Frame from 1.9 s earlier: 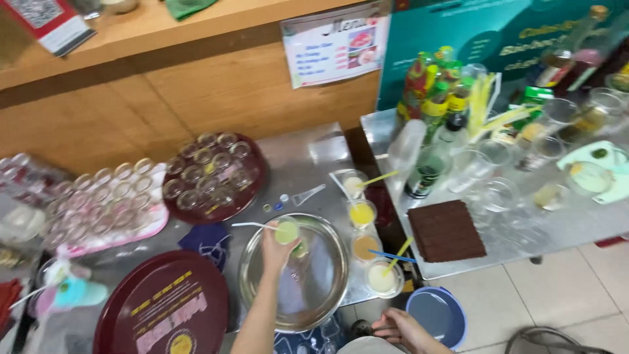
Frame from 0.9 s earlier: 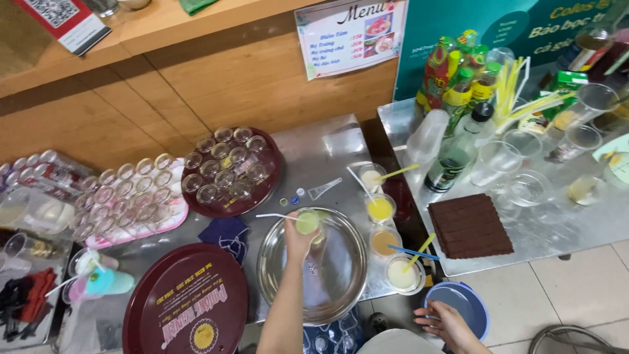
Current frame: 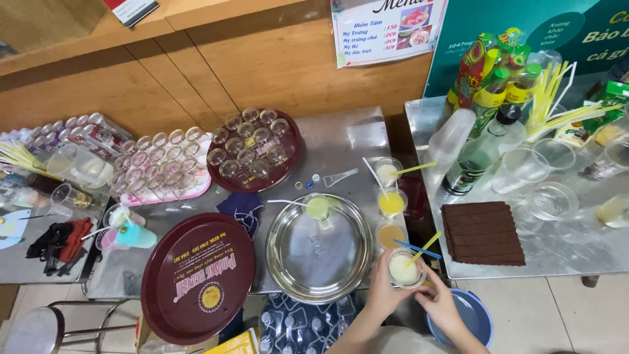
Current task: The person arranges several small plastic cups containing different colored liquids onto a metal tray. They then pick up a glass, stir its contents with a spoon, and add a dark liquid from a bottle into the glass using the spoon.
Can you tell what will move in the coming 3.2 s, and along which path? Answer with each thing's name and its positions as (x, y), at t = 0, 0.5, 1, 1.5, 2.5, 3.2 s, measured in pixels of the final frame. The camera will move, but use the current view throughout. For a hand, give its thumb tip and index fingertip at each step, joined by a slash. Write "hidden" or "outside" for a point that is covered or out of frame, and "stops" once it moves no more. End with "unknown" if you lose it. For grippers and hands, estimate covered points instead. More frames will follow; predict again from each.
plastic cup of white drink: (404, 268) (416, 283) (408, 321) (317, 284) (292, 223) (292, 218)
yellow straw: (424, 248) (438, 263) (437, 305) (322, 256) (297, 199) (301, 195)
blue straw: (417, 249) (417, 249) (417, 249) (417, 249) (422, 253) (436, 254)
left hand: (417, 287)/(393, 250) (433, 304)/(411, 264) (422, 348)/(405, 300) (334, 298)/(301, 275) (305, 229)/(278, 217) (307, 223)/(279, 210)
right hand: (415, 293)/(419, 260) (430, 309)/(434, 276) (453, 325)/(448, 303) (412, 283)/(418, 258) (403, 249)/(407, 238) (411, 248)/(414, 234)

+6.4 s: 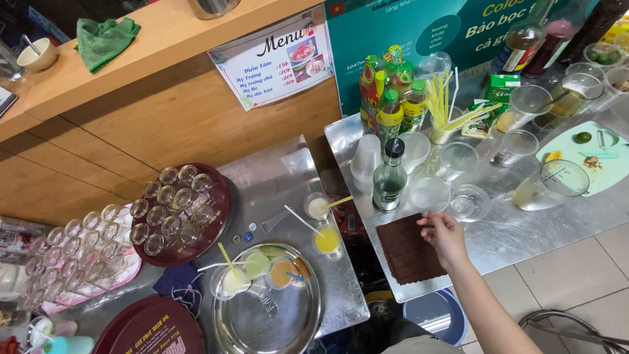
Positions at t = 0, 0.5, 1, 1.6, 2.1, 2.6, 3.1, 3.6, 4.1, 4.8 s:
white straw: (303, 220) (303, 220) (303, 220) (299, 216) (325, 224) (339, 238) (395, 222) (482, 159) hidden hidden
empty clear plastic cup: (429, 194) (427, 179) (421, 181) stops
right hand: (430, 213)/(424, 215) (425, 187)/(419, 194) (364, 251)/(363, 261) (297, 222)/(299, 216) (323, 228)/(319, 221) (342, 231)/(340, 227) (417, 221)/(413, 220) (463, 170)/(465, 172) (322, 295)/(317, 270) (292, 288)/(284, 280)

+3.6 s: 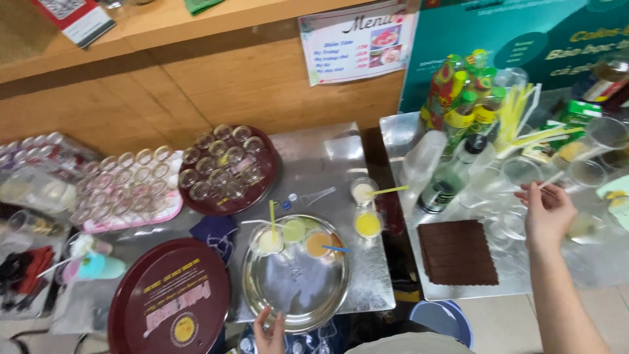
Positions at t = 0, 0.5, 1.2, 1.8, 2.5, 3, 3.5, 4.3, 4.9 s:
white bendy straw: (260, 222) (260, 222) (260, 222) (246, 227) (229, 252) (231, 273) (250, 253) (470, 188) hidden
yellow straw: (272, 218) (272, 218) (272, 215) (248, 231) (231, 256) (232, 274) (250, 255) (462, 195) (493, 198)
blue straw: (335, 248) (335, 248) (337, 247) (342, 244) (352, 245) (363, 242) (403, 229) (568, 227) (517, 198)
left hand: (280, 314)/(266, 308) (261, 273)/(252, 265) (275, 216)/(267, 221) (250, 227)/(253, 227) (224, 253)/(229, 252) (220, 275)/(223, 274) (240, 260)/(241, 254) (470, 194)/(471, 186) (512, 200)/(499, 180)
right hand: (535, 183)/(535, 185) (364, 271)/(361, 247) (339, 256)/(332, 247) (349, 251)/(340, 242) (364, 249)/(357, 241) (384, 238)/(379, 237) (435, 230)/(427, 231) (614, 244)/(602, 245) (550, 211)/(565, 195)

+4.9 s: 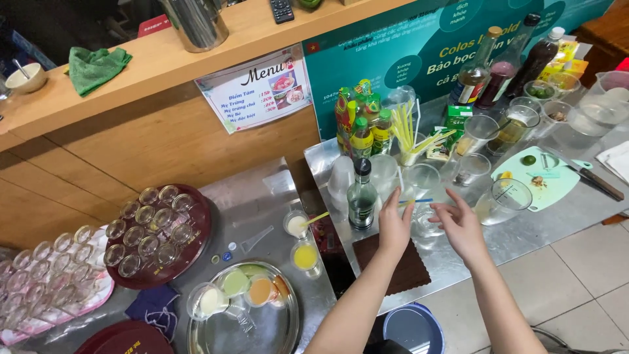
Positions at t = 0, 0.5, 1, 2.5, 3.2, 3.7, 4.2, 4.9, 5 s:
plastic cup of yellow drink: (305, 257) (305, 257) (305, 257) (305, 257) (305, 257) (305, 257) (309, 251) (308, 270) (307, 278)
yellow straw: (316, 218) (316, 218) (315, 218) (364, 222) (421, 177) (417, 196) stops
left hand: (412, 203)/(399, 188) (419, 259)/(386, 228) (307, 345)/(304, 335) outside/(286, 346) (283, 349)/(284, 343) (307, 285)/(289, 271) (323, 263)/(300, 234) (320, 283)/(306, 261) (319, 292)/(302, 273)
right hand: (437, 208)/(448, 190) (444, 245)/(433, 263) (312, 222)/(318, 209) (395, 222)/(385, 224) (422, 165)/(426, 171) (384, 240)/(384, 238) (373, 276)/(370, 277) (335, 245)/(330, 248) (326, 238)/(323, 237)

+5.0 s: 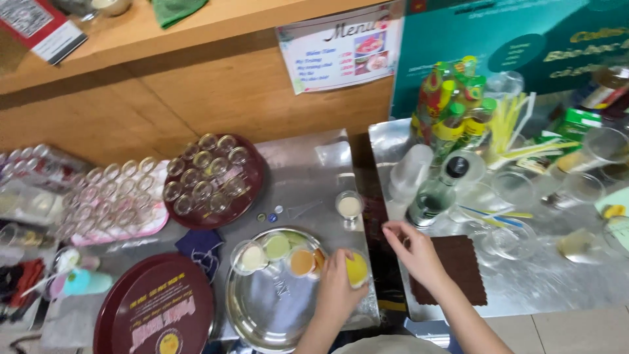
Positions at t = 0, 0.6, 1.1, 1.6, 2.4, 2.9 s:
plastic cup of yellow drink: (355, 267) (278, 324) (243, 300) (242, 291) stops
plastic cup of cream-colored drink: (349, 206) (345, 207) (351, 215) (343, 283) (248, 333) (239, 335)
left hand: (366, 286)/(352, 262) (290, 333)/(270, 320) (254, 310)/(234, 297) (253, 298)/(234, 288) outside outside
right hand: (387, 233)/(383, 230) (340, 225)/(343, 186) (346, 230)/(350, 187) (350, 310)/(334, 252) (256, 352)/(245, 314) (246, 351)/(241, 316)

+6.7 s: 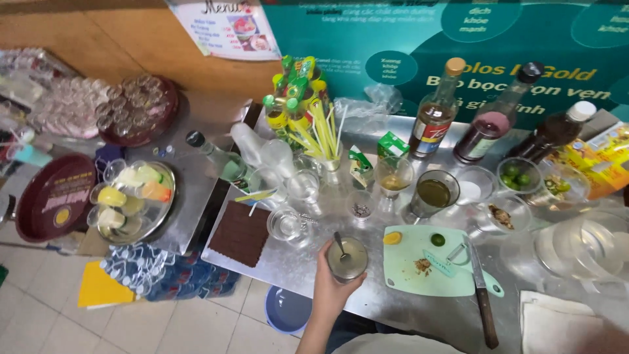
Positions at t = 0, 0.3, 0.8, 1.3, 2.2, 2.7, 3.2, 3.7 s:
tall glass of pale liquid: (346, 260) (352, 266) (363, 276) (364, 271) (355, 270) stops
metal spoon: (340, 246) (348, 252) (365, 271) (366, 268) (362, 262) (359, 271) (362, 263) (355, 270)
left hand: (366, 275)/(332, 241) (369, 281)/(338, 248) (373, 292)/(351, 255) (373, 290)/(354, 251) (369, 290)/(345, 250) (368, 292)/(344, 253) (370, 293)/(346, 252) (371, 290)/(341, 249)

